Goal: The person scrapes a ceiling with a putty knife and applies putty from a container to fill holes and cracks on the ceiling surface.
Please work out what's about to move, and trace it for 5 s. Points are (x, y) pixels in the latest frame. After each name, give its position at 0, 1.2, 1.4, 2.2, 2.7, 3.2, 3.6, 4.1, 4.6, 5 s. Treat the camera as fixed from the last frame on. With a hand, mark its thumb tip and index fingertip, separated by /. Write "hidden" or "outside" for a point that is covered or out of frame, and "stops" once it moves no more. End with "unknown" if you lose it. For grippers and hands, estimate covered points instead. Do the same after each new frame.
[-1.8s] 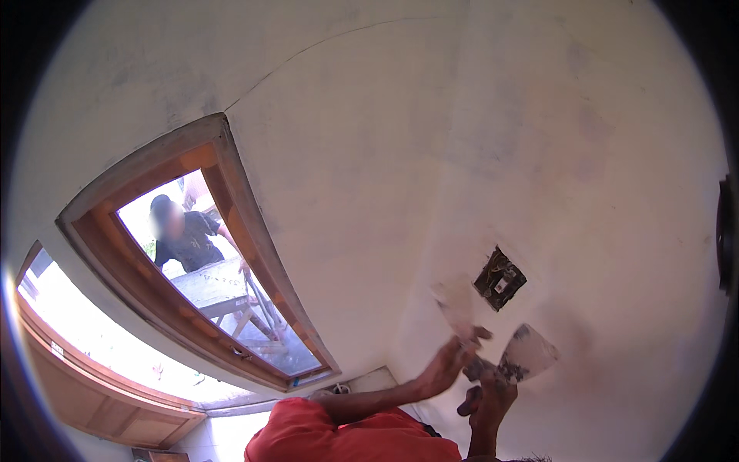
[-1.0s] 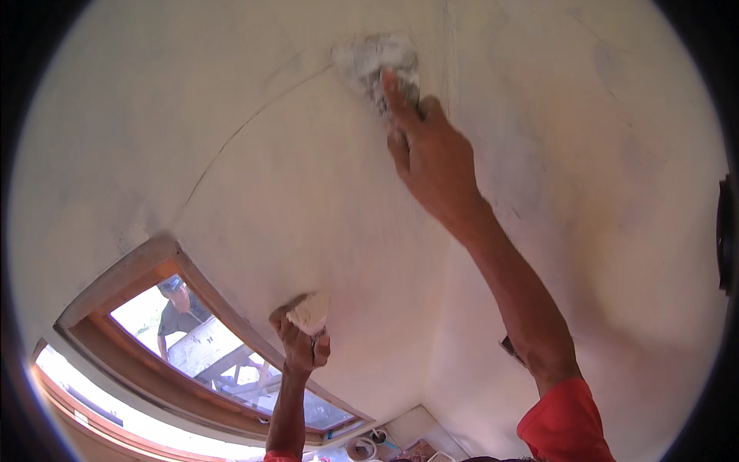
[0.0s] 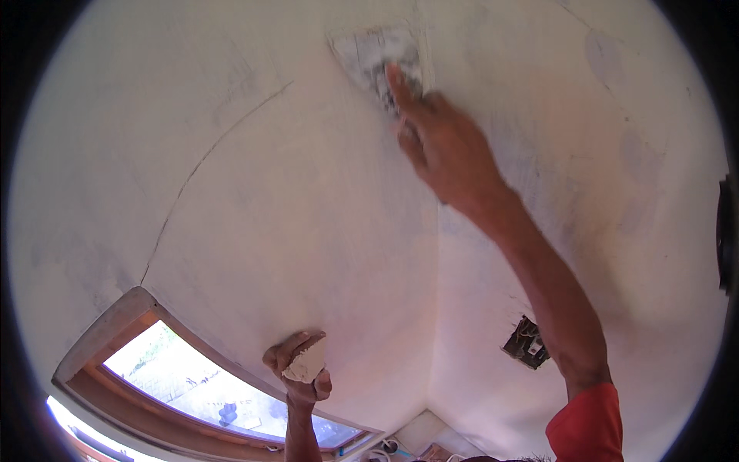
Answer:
wide putty knife with dark handle: (393, 88) (376, 172) (328, 153) (354, 94) (262, 183) (306, 145) (312, 143) (230, 220) (269, 203) (272, 182)
narrow putty knife: (306, 364) (316, 367) (310, 370) (324, 374) (337, 372) (341, 371) (346, 375) (362, 387) (364, 390) (369, 390)
left hand: (329, 368)/(313, 346) (325, 373)/(323, 351) (323, 381)/(321, 362) (335, 393)/(334, 376) (341, 392)/(333, 381) (344, 392)/(337, 380) (346, 402)/(339, 391) (361, 412)/(356, 401) (364, 417)/(359, 406) (370, 417)/(363, 409)
right hand: (409, 137)/(398, 80) (385, 213)/(372, 152) (349, 213)/(334, 143) (341, 141)/(354, 87) (299, 242)/(266, 177) (291, 189)/(307, 146) (296, 190)/(302, 129) (266, 270)/(226, 209) (264, 248)/(272, 180) (262, 257)/(263, 180)

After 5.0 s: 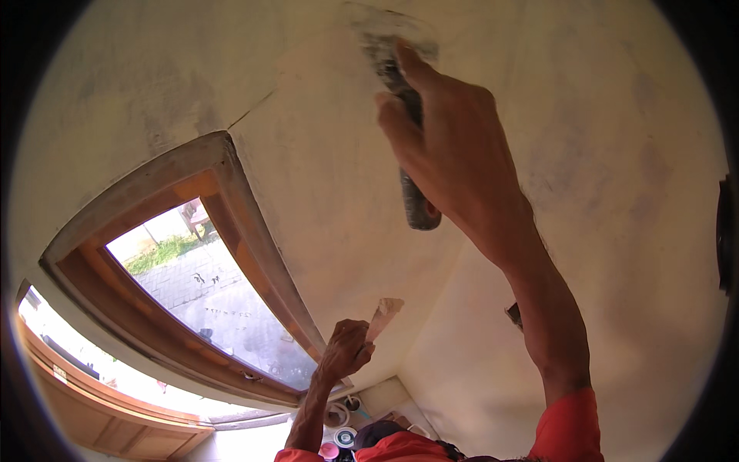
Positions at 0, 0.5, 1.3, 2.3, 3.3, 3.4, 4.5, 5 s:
wide putty knife with dark handle: (401, 79) (296, 143) (316, 202) (286, 105) (333, 189) (326, 159) (519, 219) (503, 268)
narrow putty knife: (379, 321) (386, 328) (377, 334) (374, 333) (381, 342) (381, 342) (402, 286) (419, 281)
left hand: (372, 349)/(367, 339) (375, 355)/(371, 344) (370, 358)/(365, 350) (368, 360)/(363, 352) (373, 368)/(371, 360) (372, 368)/(372, 359) (392, 306)/(401, 310) (406, 308)/(413, 313)
right hand: (373, 132)/(387, 78) (322, 200)/(301, 137) (332, 246)/(308, 184) (345, 94)/(288, 107) (344, 227)/(320, 176) (341, 203)/(320, 149) (536, 246)/(511, 240) (507, 301)/(504, 267)

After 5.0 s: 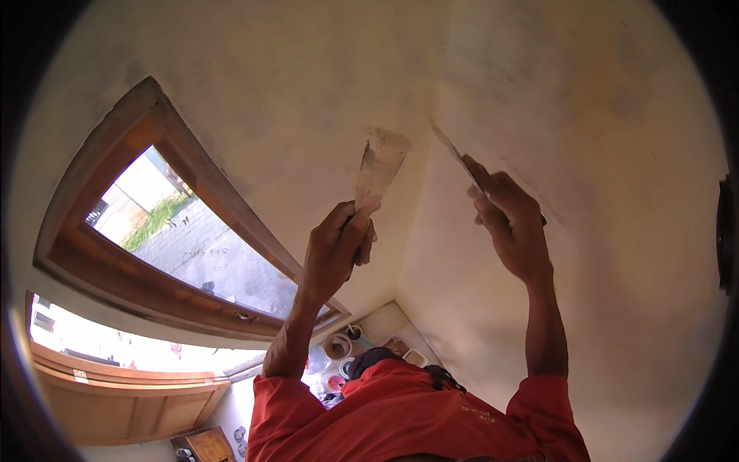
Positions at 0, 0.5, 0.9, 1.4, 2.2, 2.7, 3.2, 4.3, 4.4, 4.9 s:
wide putty knife with dark handle: (464, 164) (471, 160) (488, 5) outside outside outside (424, 14) (441, 29) outside (424, 199)
narrow putty knife: (373, 185) (333, 184) (341, 212) (338, 224) (335, 238) (339, 236) (338, 238) (334, 241) (338, 235) (347, 228)
left hand: (360, 215)/(371, 221) (334, 215)/(342, 223) (337, 240)/(343, 251) (335, 247)/(341, 261) (335, 258)/(338, 271) (336, 256)/(340, 268) (334, 258)/(337, 270) (329, 260)/(333, 274) (334, 256)/(337, 270) (346, 246)/(349, 260)
right hand: (474, 203)/(465, 164) (468, 192)/(466, 175) outside outside outside outside (424, 48)/(428, 10) (449, 48)/(440, 20) (449, 18)/outside (437, 225)/(431, 200)

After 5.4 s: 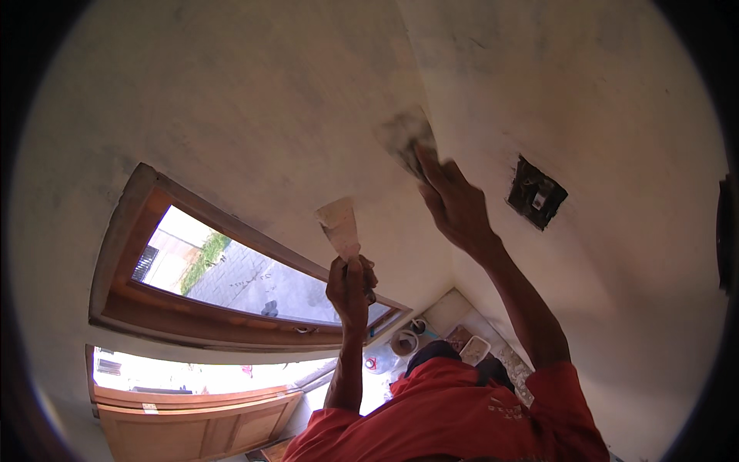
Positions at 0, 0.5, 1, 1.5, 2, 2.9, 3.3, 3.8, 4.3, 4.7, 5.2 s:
wide putty knife with dark handle: (416, 152) (394, 165) (376, 118) (382, 97) (383, 109) (368, 131) (376, 118) (369, 129) (256, 143) (301, 177) (334, 128)
narrow putty knife: (344, 237) (318, 265) (313, 276) (317, 270) (316, 273) (309, 280) (304, 279) (300, 284) (290, 286) (287, 289) (293, 283)
left hand: (353, 259)/(364, 257) (326, 282)/(336, 288) (322, 292)/(331, 296) (324, 287)/(337, 293) (324, 290)/(335, 295) (320, 298)/(331, 300) (318, 297)/(324, 290) (313, 300)/(318, 292) (303, 302)/(312, 297) (302, 304)/(310, 299) (307, 296)/(312, 289)
right hand: (424, 190)/(425, 144) (398, 191)/(397, 152) (360, 127)/(377, 94) (377, 130)/(383, 85) (365, 119)/(385, 90) (354, 148)/(369, 109) (367, 148)/(381, 108) (359, 160)/(376, 117) (287, 178)/(250, 140) (336, 203)/(294, 175) (372, 154)/(332, 126)

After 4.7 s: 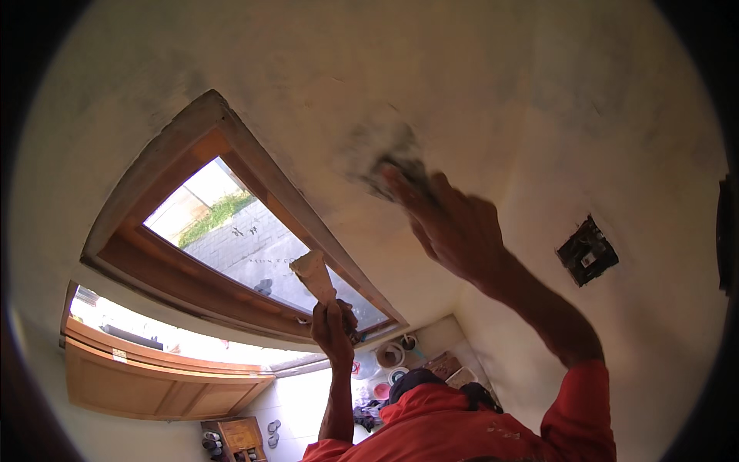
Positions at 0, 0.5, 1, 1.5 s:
wide putty knife with dark handle: (393, 173) (432, 132) (392, 139) (470, 136)
right hand: (418, 211)/(391, 168) (459, 171)/(435, 130) (376, 186)/(398, 131) (464, 173)/(482, 128)

